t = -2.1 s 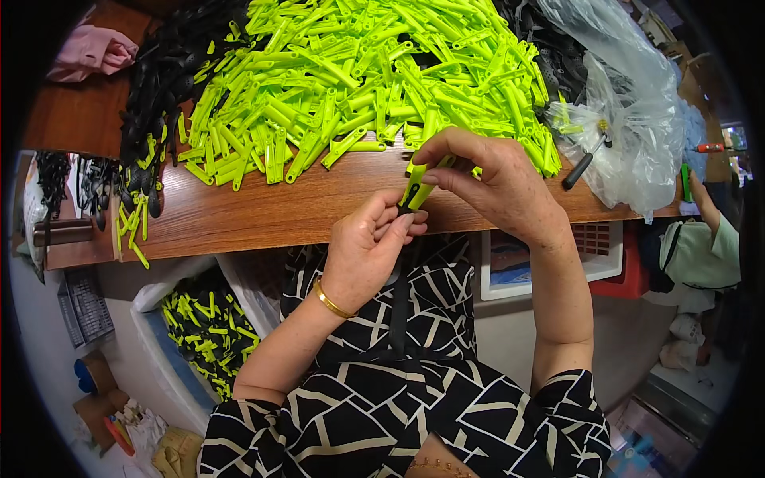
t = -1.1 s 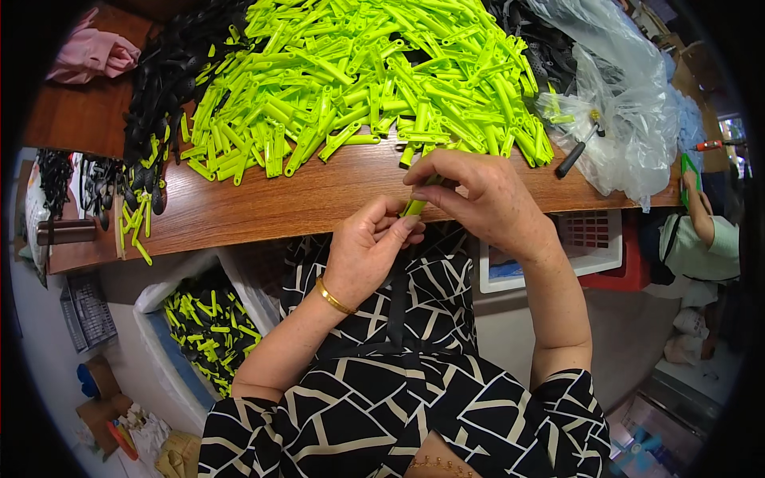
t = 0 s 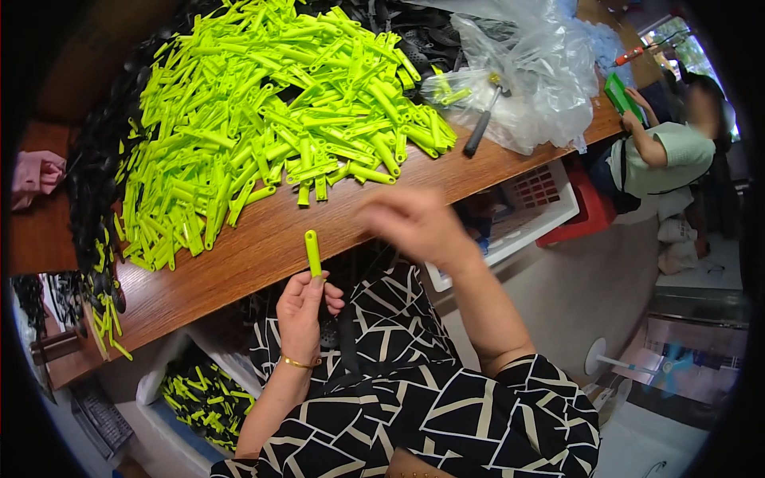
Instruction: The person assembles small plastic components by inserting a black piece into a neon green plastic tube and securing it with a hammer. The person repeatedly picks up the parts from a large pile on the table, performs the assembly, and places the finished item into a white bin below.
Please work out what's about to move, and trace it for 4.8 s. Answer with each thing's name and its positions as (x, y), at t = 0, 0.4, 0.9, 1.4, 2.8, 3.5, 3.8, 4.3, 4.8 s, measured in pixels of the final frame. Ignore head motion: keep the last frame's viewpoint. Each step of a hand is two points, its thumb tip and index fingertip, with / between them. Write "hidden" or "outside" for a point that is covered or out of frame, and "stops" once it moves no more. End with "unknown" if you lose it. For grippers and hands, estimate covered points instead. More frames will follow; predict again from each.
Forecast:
small hammer with black grip: (484, 118) (484, 118) (399, 251) (379, 246) (495, 102) (487, 112) stops
black toy utensil with green handle: (316, 268) (321, 256) (329, 257) (328, 255) (197, 364) hidden hidden hidden hidden
left hand: (316, 277)/(326, 275) (318, 259)/(342, 274) (335, 267)/(348, 275) (329, 264)/(345, 268) (209, 369)/(208, 364) (105, 293)/(87, 287) (114, 250)/(108, 239) (123, 221)/(120, 206) (110, 222)/(104, 211)
right hand: (368, 217)/(364, 210) (470, 132)/(489, 133) (449, 261)/(442, 239) (426, 260)/(410, 239) (496, 122)/(507, 99) (386, 113)/(388, 98) (385, 122)/(386, 106) (392, 96)/(382, 82) (404, 86)/(399, 73)

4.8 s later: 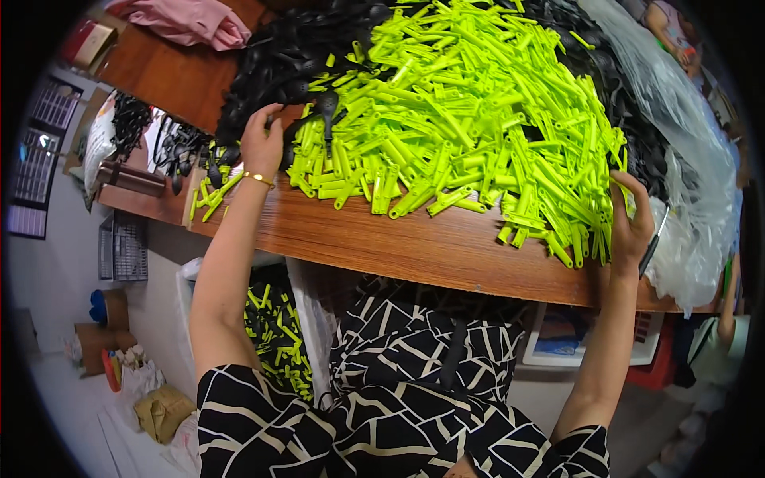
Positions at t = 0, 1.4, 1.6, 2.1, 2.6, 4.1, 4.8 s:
black plastic utensil piece: (270, 121) (493, 284) (488, 293) (491, 300) (484, 306) (489, 291) (483, 308)
neon green handle half: hidden (516, 301) (510, 300) (502, 299) (508, 279) (514, 264) (515, 292)
left hand: (279, 120)/(278, 106) (483, 295)/(487, 281) (480, 299)/(488, 284) (482, 309)/(494, 291) (488, 309)/(497, 301) (492, 299)/(503, 282) (488, 307)/(497, 298)
right hand: (616, 188)/(619, 177) (528, 307)/(527, 293) (525, 307)/(523, 293) (512, 303)/(514, 290) (560, 274)/(566, 261) (523, 293)/(520, 278) (511, 302)/(514, 290)

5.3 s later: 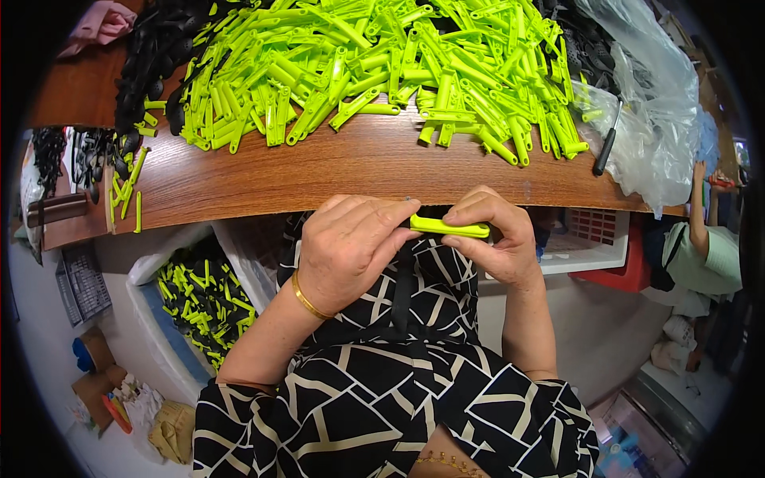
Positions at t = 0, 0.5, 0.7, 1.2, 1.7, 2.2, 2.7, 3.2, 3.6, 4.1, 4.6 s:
small hammer with black grip: (611, 140) (611, 140) (611, 140) (629, 145) (474, 221) (462, 201) (599, 143) stops
black plastic utensil piece: (404, 223) (391, 191) (388, 191) (373, 220) (381, 213) (383, 209) (200, 309) hidden hidden hidden hidden
neon green handle half: (449, 229) (413, 188) (427, 186) (404, 185) (404, 178) (405, 176) hidden hidden hidden hidden hidden
neon green handle cover: (449, 225) (414, 187) (428, 185) (404, 184) (404, 177) (405, 175) hidden hidden hidden hidden hidden
black plastic slotted spoon piece: hidden hidden hidden hidden hidden hidden hidden hidden (181, 112) (197, 73) (280, 127)
neon green handle half: hidden hidden hidden hidden hidden hidden hidden hidden (504, 160) (448, 163) (435, 190)
left hand: (407, 234)/(412, 204) (384, 196)/(400, 172) (382, 200)/(395, 176) (377, 228)/(370, 222) (385, 220)/(379, 228) (386, 215)/(383, 224) (202, 301)/(197, 303) (116, 214)/(107, 213) (147, 128)/(147, 109) (202, 77)/(196, 67) (284, 138)/(292, 114)
right hand: (445, 244)/(451, 222) (444, 199)/(439, 185) (557, 163)/(561, 152) (631, 168)/(632, 148) (511, 247)/(510, 218) (503, 228)/(501, 202) (597, 149)/(608, 135) (468, 116)/(461, 100) (499, 162)/(511, 141) (461, 173)/(455, 157) (447, 196)/(443, 179)

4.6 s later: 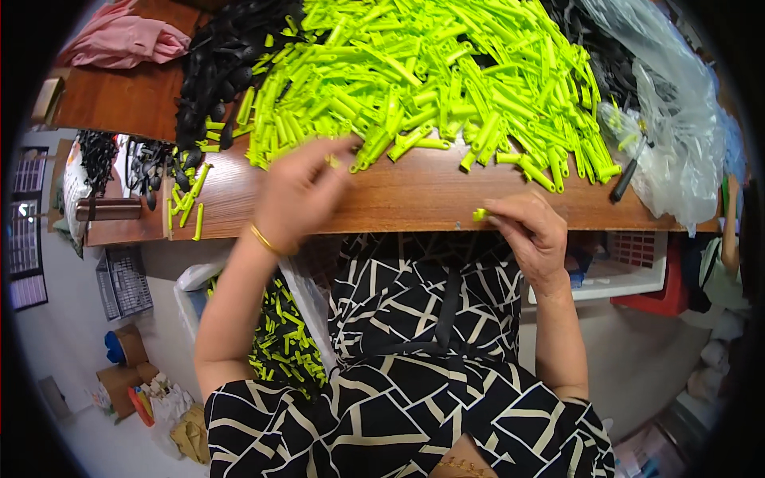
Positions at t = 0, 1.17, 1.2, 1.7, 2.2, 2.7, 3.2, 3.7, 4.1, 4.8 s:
small hammer with black grip: (630, 170) (630, 170) (630, 170) (630, 170) (630, 170) (630, 170) (630, 170) (633, 158) (661, 172) (524, 242)
black plastic slotted spoon piece: (341, 155) (426, 283) (429, 281) (427, 277) (441, 277) (454, 254) (448, 276) (441, 275) (441, 276) (457, 280)
neon green handle half: (482, 215) (478, 213) (476, 209) (460, 211) (475, 211) (471, 230) (475, 222) (466, 208) stops
neon green handle cover: hidden hidden hidden hidden (513, 181) (474, 231) (477, 219) (466, 208) stops
left hand: (347, 165)/(354, 144) (446, 256)/(466, 257) (447, 251)/(466, 250) (448, 241)/(458, 236) (462, 243)/(469, 238) (463, 245)/(470, 238) (464, 232)/(473, 240) (459, 233)/(469, 237) (458, 231)/(468, 244) (470, 242)/(480, 243)
right hand: (492, 220)/(489, 205) (481, 251)/(467, 238) (482, 245)/(466, 230) (560, 145)/(559, 133) (532, 187)/(524, 168) (493, 227)/(490, 217) (482, 225)/(478, 210) (621, 180)/(640, 161) (653, 189)/(664, 174) (554, 269)/(553, 248)

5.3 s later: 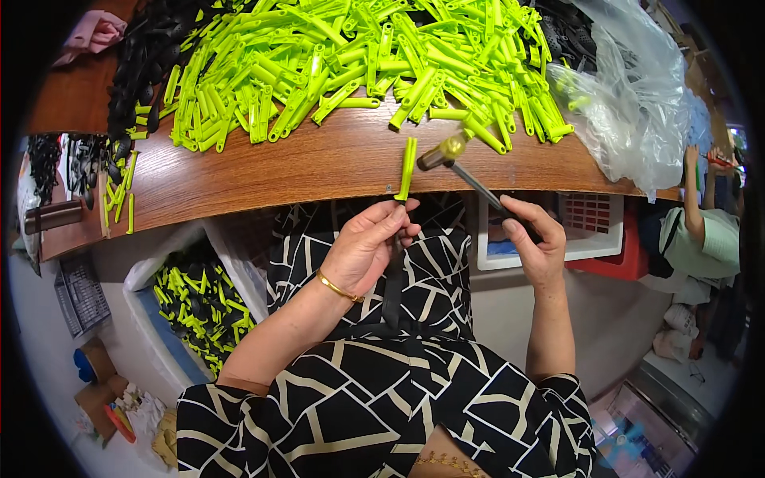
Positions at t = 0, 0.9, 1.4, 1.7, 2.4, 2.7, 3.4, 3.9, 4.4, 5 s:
small hammer with black grip: (478, 189) (597, 123) (591, 136) stops
black plastic slotted spoon piece: (396, 245) (272, 253) hidden hidden hidden hidden hidden hidden hidden hidden
neon green handle half: (406, 168) (279, 223) hidden hidden hidden hidden hidden hidden hidden hidden
neon green handle cover: (410, 168) (280, 223) hidden hidden hidden hidden hidden hidden hidden hidden
black plastic slotted spoon piece: hidden hidden hidden hidden (167, 48) (217, 59) (401, 165) (407, 215) (402, 197) (406, 210)
neon green handle half: hidden hidden (478, 134) (474, 125) (488, 127) (482, 133) (440, 183) (447, 176) (444, 195) (429, 200)
left hand: (396, 209)/(410, 204) (279, 246)/(285, 237) (163, 297)/(156, 312) (98, 185)/(89, 181) (164, 60)/(162, 39) (230, 70)/(225, 49) (394, 171)/(389, 155) (358, 222)/(382, 226) (388, 212)/(393, 196) (392, 219)/(403, 197)
right hand: (502, 225)/(503, 201) (596, 144)/(605, 127) (490, 138)/(501, 130) (485, 134)/(494, 125) (490, 135)/(492, 125) (488, 138)/(492, 129) (443, 189)/(438, 181) (451, 177)/(443, 169) (450, 204)/(447, 185) (431, 200)/(430, 186)

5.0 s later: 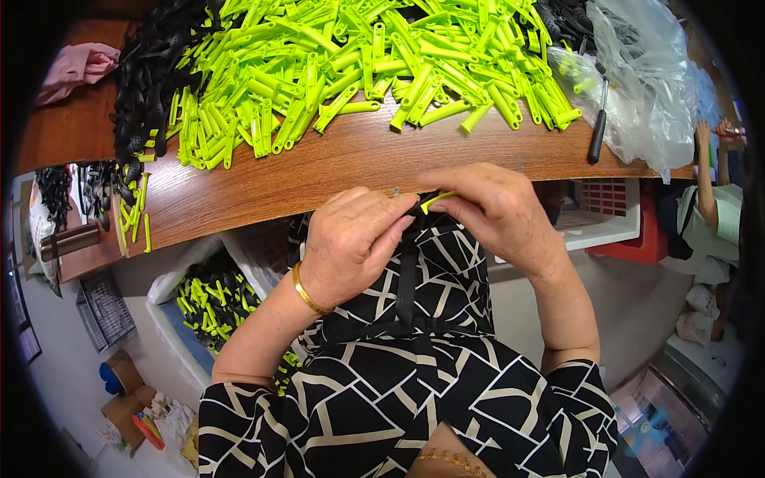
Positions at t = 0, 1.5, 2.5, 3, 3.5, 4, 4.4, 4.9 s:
black plastic slotted spoon piece: (415, 212) (397, 248) (396, 248) (398, 251) (398, 251) (400, 249) stops
neon green handle half: (436, 201) (413, 170) (413, 172) (416, 175) (418, 176) (420, 177) (424, 176) (426, 175)
neon green handle piece: (476, 117) (470, 91) stops
left hand: (401, 221)/(411, 199) (405, 211)/(417, 205) (404, 212)/(416, 206) (407, 214)/(420, 209) (408, 214)/(421, 209) stops
right hand: (438, 200)/(436, 186) (476, 92)/(471, 60) (501, 36)/(506, 29) (478, 10)/outside (476, 23)/(477, 9) (472, 13)/(467, 4) (443, 4)/outside (461, 5)/outside

